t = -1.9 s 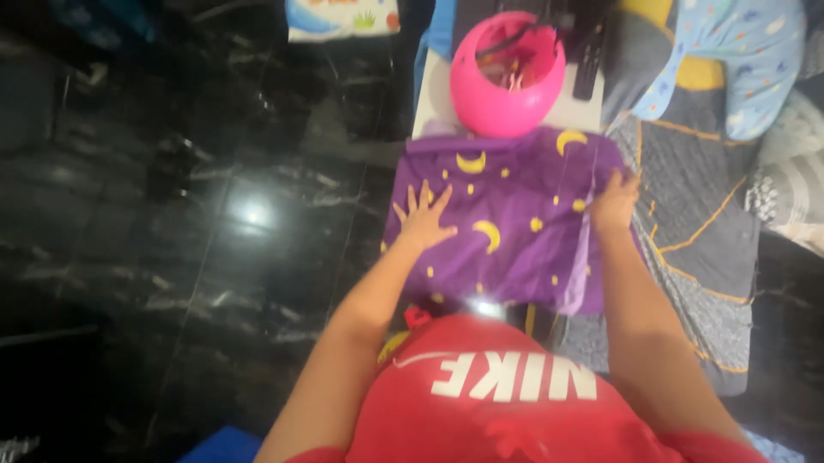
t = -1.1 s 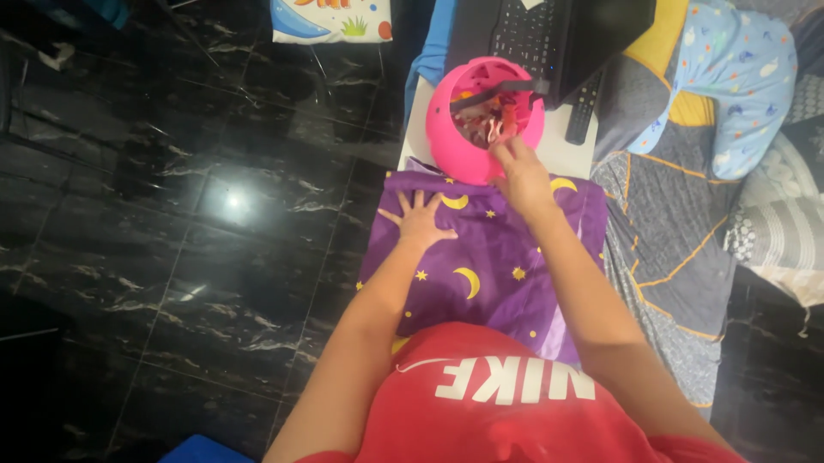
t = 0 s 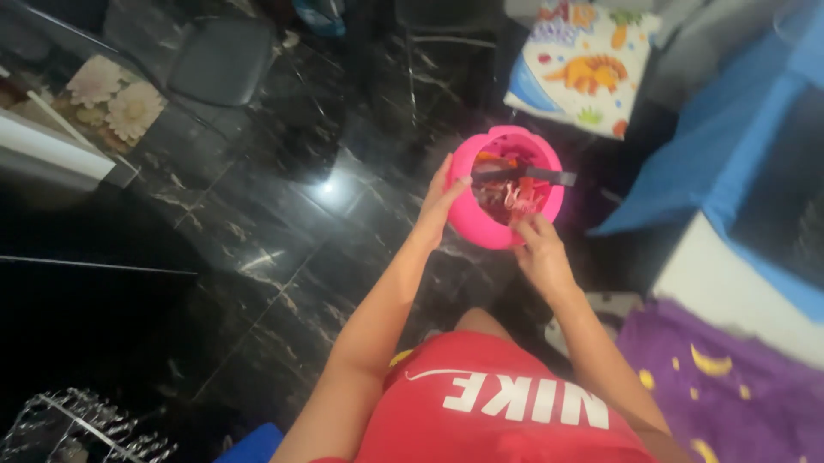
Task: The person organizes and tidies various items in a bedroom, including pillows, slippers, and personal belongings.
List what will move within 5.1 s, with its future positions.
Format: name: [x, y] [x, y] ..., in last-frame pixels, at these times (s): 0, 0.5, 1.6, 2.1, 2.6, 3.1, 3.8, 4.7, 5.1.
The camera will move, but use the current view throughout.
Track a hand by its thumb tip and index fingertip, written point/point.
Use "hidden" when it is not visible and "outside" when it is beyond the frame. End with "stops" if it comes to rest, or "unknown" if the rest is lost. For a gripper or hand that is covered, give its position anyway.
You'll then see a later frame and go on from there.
pink plastic bucket: [506, 188] [466, 17] outside outside hidden hidden hidden hidden hidden
left hand: [464, 178]/[453, 155] [432, 29]/[417, 2] outside outside [106, 5]/[55, 27] outside outside outside outside
right hand: [516, 247]/[512, 226] [485, 69]/[477, 45] outside outside outside outside outside outside outside

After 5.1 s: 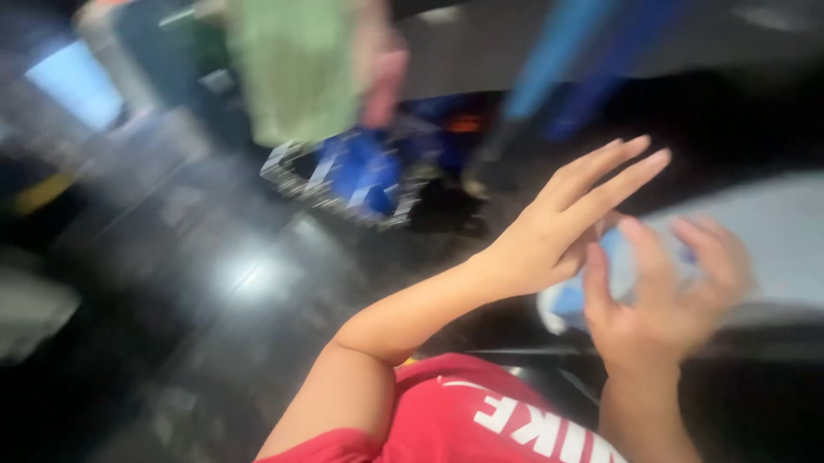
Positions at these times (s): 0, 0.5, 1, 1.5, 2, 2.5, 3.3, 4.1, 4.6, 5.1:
left hand: [598, 225]/[652, 166] [197, 221]/[165, 170] outside outside outside outside outside outside outside outside
right hand: [600, 249]/[630, 232] [229, 229]/[206, 194] [26, 131]/outside outside outside outside outside outside outside outside

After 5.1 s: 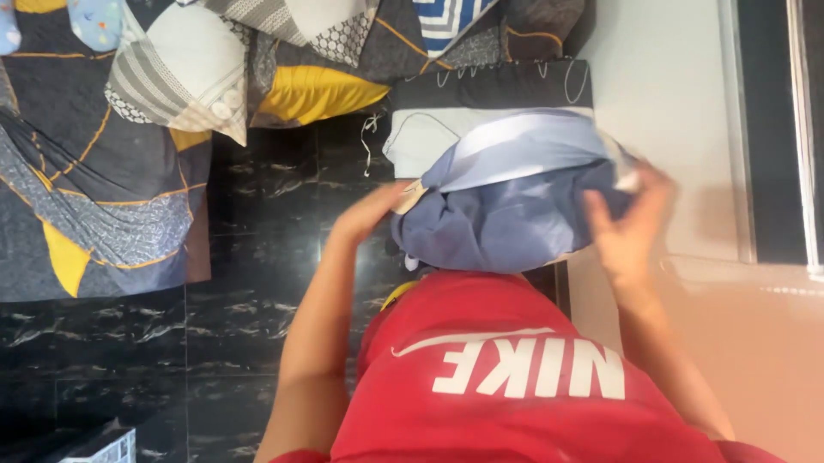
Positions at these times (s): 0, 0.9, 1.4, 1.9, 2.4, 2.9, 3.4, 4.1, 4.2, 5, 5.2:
blue pillow with beige animal print: [512, 195] [516, 211] [520, 214] [528, 204] [501, 213] [518, 203] [501, 196] [375, 246] [346, 275] outside outside
left hand: [407, 187]/[426, 184] [433, 208]/[449, 190] [442, 257]/[440, 248] [456, 233]/[455, 210] [408, 195]/[411, 180] [432, 206]/[439, 192] [521, 237]/[495, 168] [391, 250]/[332, 211] [379, 281]/[311, 237] outside/[18, 425] outside
right hand: [593, 191]/[636, 163] [470, 237]/[467, 224] [500, 257]/[477, 235] [624, 200]/[600, 167] [577, 170]/[560, 160] [567, 153]/[556, 148] [568, 175]/[554, 158] [405, 225]/[372, 195] [352, 238]/[327, 217] [37, 402]/outside outside

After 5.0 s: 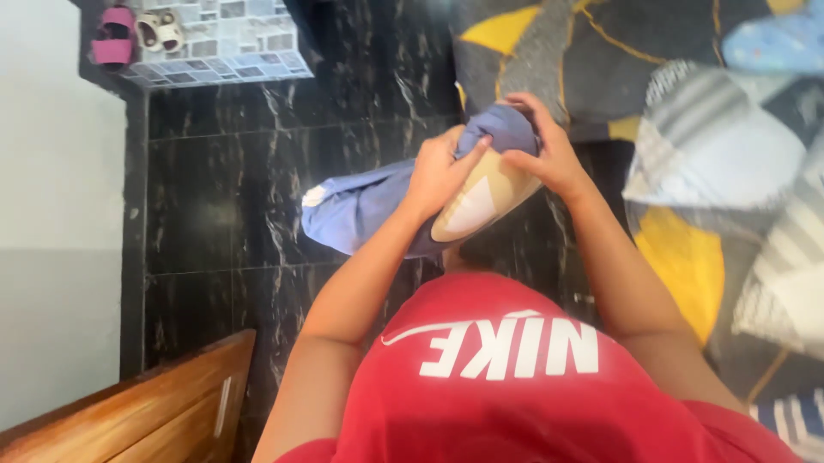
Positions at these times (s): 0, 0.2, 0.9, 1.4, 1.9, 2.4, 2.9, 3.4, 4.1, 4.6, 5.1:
blue pillow with beige animal print: [431, 193] [436, 107] outside outside outside outside outside outside stops
left hand: [487, 140]/[477, 139] [454, 22]/[453, 28] outside outside outside outside outside outside outside outside [690, 3]/outside
right hand: [501, 157]/[508, 102] [538, 56]/[542, 24] outside outside outside outside outside outside outside outside [590, 19]/[629, 28]

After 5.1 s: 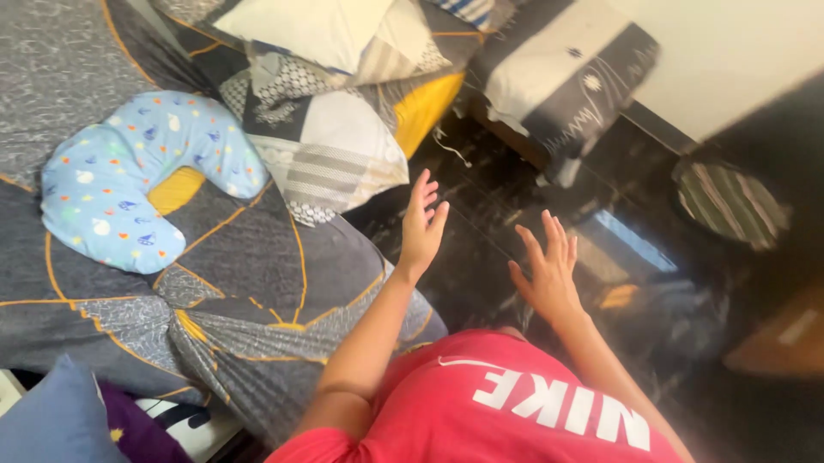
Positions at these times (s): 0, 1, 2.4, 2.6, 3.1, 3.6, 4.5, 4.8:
patchwork patterned cushion: [373, 58] [373, 58] [373, 58] [342, 65] [343, 66] outside [391, 4] outside
left hand: [446, 206]/[424, 173] [343, 71]/[331, 80] [343, 29]/[327, 44] [330, 74]/[320, 92] [302, 99]/[308, 115] [313, 6]/[310, 6] outside outside
right hand: [511, 267]/[519, 227] [368, 68]/[367, 84] outside outside [299, 58]/[287, 62] outside outside outside

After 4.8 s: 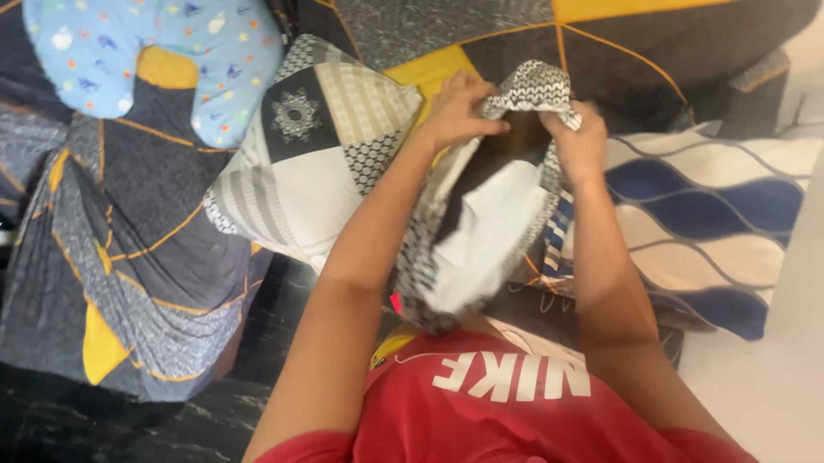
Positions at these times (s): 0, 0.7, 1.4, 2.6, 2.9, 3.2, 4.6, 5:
patchwork patterned cushion: [487, 199] [530, 217] [553, 220] [509, 180] [484, 192] [504, 202] [467, 217] [460, 220]
left hand: [504, 130]/[494, 87] [599, 171]/[575, 166] [551, 151]/[564, 134] [416, 152]/[421, 151] [386, 164]/[385, 155] [433, 224]/[431, 205] [397, 254]/[388, 232] [386, 238]/[382, 224]
right hand: [545, 115]/[546, 108] [616, 89]/[604, 86] [580, 188]/[572, 168] [546, 124]/[538, 119] [443, 232]/[440, 222] [425, 212]/[422, 205] [516, 184]/[501, 167] [464, 192]/[457, 176]

